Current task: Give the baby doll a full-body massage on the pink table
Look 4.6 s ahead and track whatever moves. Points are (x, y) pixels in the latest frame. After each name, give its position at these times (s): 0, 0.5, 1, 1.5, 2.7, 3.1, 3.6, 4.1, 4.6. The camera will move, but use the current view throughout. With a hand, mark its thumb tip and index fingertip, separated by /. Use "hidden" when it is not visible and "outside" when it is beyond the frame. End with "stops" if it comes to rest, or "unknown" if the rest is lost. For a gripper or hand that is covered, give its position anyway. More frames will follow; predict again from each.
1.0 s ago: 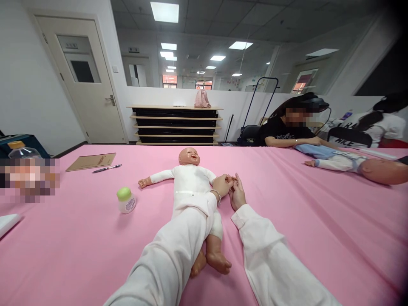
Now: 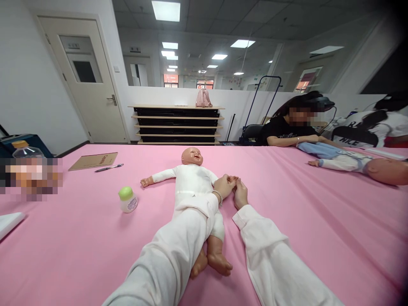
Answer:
left hand: (222, 170)/(224, 173) (233, 175)/(233, 180) (233, 179)/(232, 181) (232, 177)/(232, 181) (232, 177)/(232, 181) (231, 176)/(232, 181) (227, 172)/(225, 174) unknown
right hand: (239, 177)/(232, 177) (235, 177)/(230, 176) (236, 177)/(230, 177) (233, 178)/(230, 177) (235, 178)/(230, 176) (237, 178)/(230, 177) (235, 179)/(230, 175) (238, 177)/(233, 178) (240, 181)/(243, 178)

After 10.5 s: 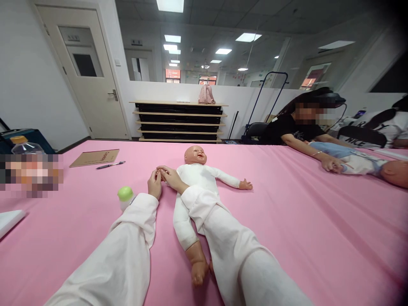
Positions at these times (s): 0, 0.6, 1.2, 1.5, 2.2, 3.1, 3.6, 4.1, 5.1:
baby doll in white bodysuit: (197, 187) (196, 187) (199, 197) stops
left hand: (160, 171)/(161, 169) (153, 173)/(154, 168) (157, 184)/(152, 177) (169, 206)/(173, 195) (188, 289)/(199, 259) (188, 276)/(195, 252) (195, 272)/(198, 249) (183, 264)/(189, 234) (182, 250)/(193, 236)
right hand: (161, 170)/(156, 169) (161, 173)/(158, 166) (196, 292)/(177, 265) (210, 302)/(188, 281) (186, 283)/(180, 271) (182, 268)/(176, 254) (188, 282)/(177, 256) (183, 267)/(178, 252) (182, 273)/(173, 245)

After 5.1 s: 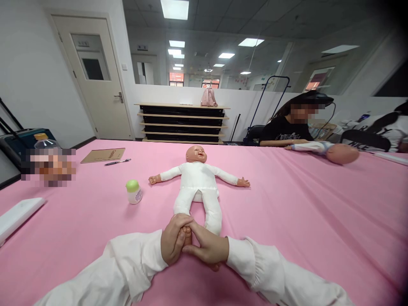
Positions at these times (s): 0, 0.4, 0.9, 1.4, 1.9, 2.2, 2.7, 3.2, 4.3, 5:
left hand: (183, 232)/(192, 221) (184, 237)/(194, 224) (176, 220)/(182, 212) (189, 231)/(201, 228) (235, 270)/(248, 238) (229, 261)/(245, 242) (241, 259)/(239, 241) (240, 250)/(231, 244) (233, 261)/(242, 247) (240, 262)/(238, 251)
right hand: (182, 251)/(175, 228) (182, 247)/(175, 234) (178, 267)/(180, 264) (213, 265)/(204, 233) (238, 258)/(236, 241) (243, 254)/(241, 244) (233, 248)/(239, 226) (222, 249)/(227, 224) (238, 253)/(233, 232) (224, 253)/(229, 229)

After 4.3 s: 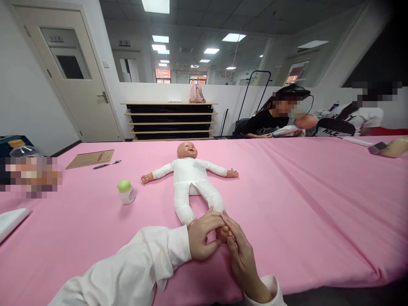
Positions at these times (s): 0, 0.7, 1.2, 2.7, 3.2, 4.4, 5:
left hand: (223, 242)/(231, 229) (229, 242)/(228, 233) (221, 246)/(235, 232) (221, 246)/(232, 234) (218, 245)/(233, 234) (229, 239)/(229, 236) (226, 237)/(225, 238)
right hand: (228, 235)/(223, 218) (216, 237)/(220, 215) (228, 237)/(224, 217) (226, 238)/(223, 217) (229, 236)/(224, 216) (222, 238)/(221, 216) (226, 237)/(218, 218)

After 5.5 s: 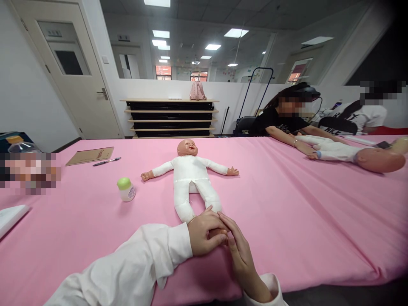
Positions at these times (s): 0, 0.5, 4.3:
right hand: (228, 234)/(220, 216) (226, 233)/(221, 217) (246, 185)/(240, 171)

